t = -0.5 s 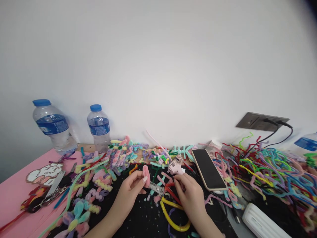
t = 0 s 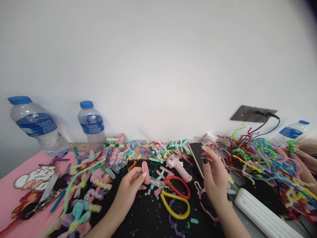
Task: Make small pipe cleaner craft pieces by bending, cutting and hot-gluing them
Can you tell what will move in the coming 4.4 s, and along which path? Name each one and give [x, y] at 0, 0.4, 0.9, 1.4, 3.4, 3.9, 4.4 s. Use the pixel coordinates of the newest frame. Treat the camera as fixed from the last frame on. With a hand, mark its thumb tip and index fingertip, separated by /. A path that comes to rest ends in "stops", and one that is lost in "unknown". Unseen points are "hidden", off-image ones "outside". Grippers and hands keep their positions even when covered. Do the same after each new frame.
small folded pink pipe cleaner piece: [145, 172] [145, 171] [145, 171] [148, 173] [164, 163] [161, 160] [161, 155]
long mint green pipe cleaner: [67, 187] [67, 187] [67, 187] [67, 187] [67, 187] [103, 179] [155, 168]
left hand: [147, 174]/[148, 177] [147, 173]/[148, 175] [146, 172]/[147, 174] [150, 174]/[150, 179] [166, 162]/[167, 165] [162, 159]/[163, 162] [162, 158]/[162, 161]
right hand: [205, 162]/[203, 152] [203, 198]/[196, 203] [205, 215]/[196, 218] [203, 192]/[197, 194] unknown

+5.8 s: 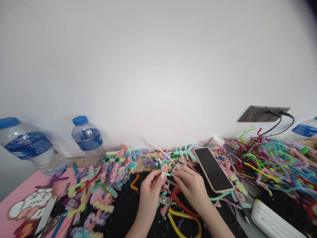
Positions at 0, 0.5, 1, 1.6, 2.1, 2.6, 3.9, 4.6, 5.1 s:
small folded pink pipe cleaner piece: [164, 171] [161, 168] [166, 182] [167, 173] [171, 176] [172, 178] [168, 177] [169, 186] [166, 191]
long mint green pipe cleaner: [212, 199] [195, 200] [202, 209] [202, 219] [200, 220] [205, 227] [198, 224] [207, 213] [209, 212]
left hand: [166, 173]/[167, 173] [161, 170]/[159, 170] [161, 178]/[164, 183] [167, 176]/[169, 173] [169, 179]/[172, 178] [171, 181]/[174, 183] [169, 181]/[170, 184] [169, 183]/[170, 180] [163, 180]/[165, 187]
right hand: [176, 175]/[170, 176] [198, 164]/[198, 159] [183, 187]/[179, 177] [178, 188]/[172, 188] [177, 186]/[175, 190] [175, 187]/[173, 193] [173, 191]/[173, 186] [181, 182]/[182, 189] [183, 180]/[184, 188]

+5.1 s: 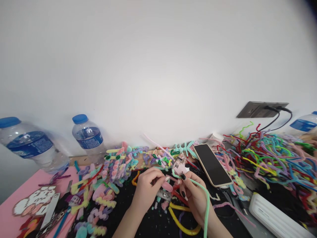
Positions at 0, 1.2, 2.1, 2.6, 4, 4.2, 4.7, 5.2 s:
small folded pink pipe cleaner piece: [167, 186] [158, 193] stops
long mint green pipe cleaner: [208, 205] [196, 212] [218, 198] [208, 166] [211, 177] [218, 188] [224, 193] [222, 212]
right hand: [183, 175]/[184, 183] [174, 194]/[171, 184] [174, 186]/[176, 190] [176, 184]/[179, 187] [179, 181]/[182, 191] [179, 180]/[181, 189] [179, 181]/[180, 189] [181, 185]/[181, 194]

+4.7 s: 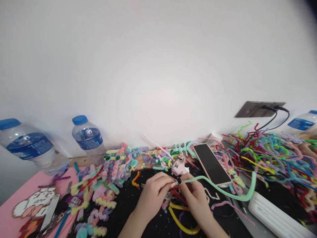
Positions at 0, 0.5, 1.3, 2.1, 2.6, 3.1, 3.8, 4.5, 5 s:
long mint green pipe cleaner: [223, 192] [222, 210] [200, 206] [184, 197] [171, 208] [172, 209] [175, 210] stops
pale pink hot glue gun: [181, 168] [181, 168] [181, 168] [182, 170] [207, 165] [198, 171] [185, 179] [185, 179] hidden
left hand: [172, 182]/[178, 186] [169, 176]/[172, 182] [166, 173]/[168, 180] [146, 162]/[148, 166] [141, 162]/[144, 167] [150, 168]/[153, 173] [154, 169]/[155, 175] stops
right hand: [179, 180]/[179, 188] [180, 184]/[180, 194] [178, 186]/[177, 194] [186, 177]/[186, 167] [196, 168]/[196, 171] unknown

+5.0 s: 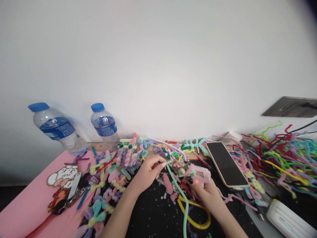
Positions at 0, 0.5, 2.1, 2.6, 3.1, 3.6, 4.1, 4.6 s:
long mint green pipe cleaner: [187, 205] [187, 205] [187, 205] [187, 205] [187, 205] [182, 200] [197, 208] [213, 211]
pale pink hot glue gun: hidden hidden [203, 175] [206, 174] [208, 173] [197, 161] [193, 164] [193, 164]
left hand: [166, 162]/[167, 168] [166, 162]/[167, 168] [166, 162]/[167, 168] [166, 162]/[167, 168] [166, 163]/[166, 169] [158, 157]/[160, 163] [170, 164]/[169, 170] [178, 173]/[179, 175]

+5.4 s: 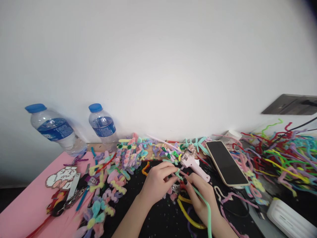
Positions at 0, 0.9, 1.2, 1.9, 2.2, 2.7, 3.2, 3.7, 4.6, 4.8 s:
long mint green pipe cleaner: [209, 208] [212, 209] [213, 208] [213, 208] [217, 207] [233, 203] [234, 205] [234, 201] [229, 179] [231, 176]
left hand: [177, 176]/[182, 174] [179, 180]/[183, 184] [179, 180]/[183, 186] [180, 180]/[185, 187] [180, 179]/[184, 186] [179, 180]/[184, 183] [180, 180]/[185, 183] [180, 180]/[184, 179] [162, 154]/[164, 159] [157, 151]/[159, 157]
right hand: [187, 182]/[186, 190] [189, 179]/[190, 189] [189, 178]/[190, 187] [189, 178]/[189, 187] [189, 177]/[188, 183] [186, 179]/[183, 178] [185, 178]/[183, 180] [187, 177]/[186, 180] [189, 172]/[190, 176] [186, 168]/[187, 172]

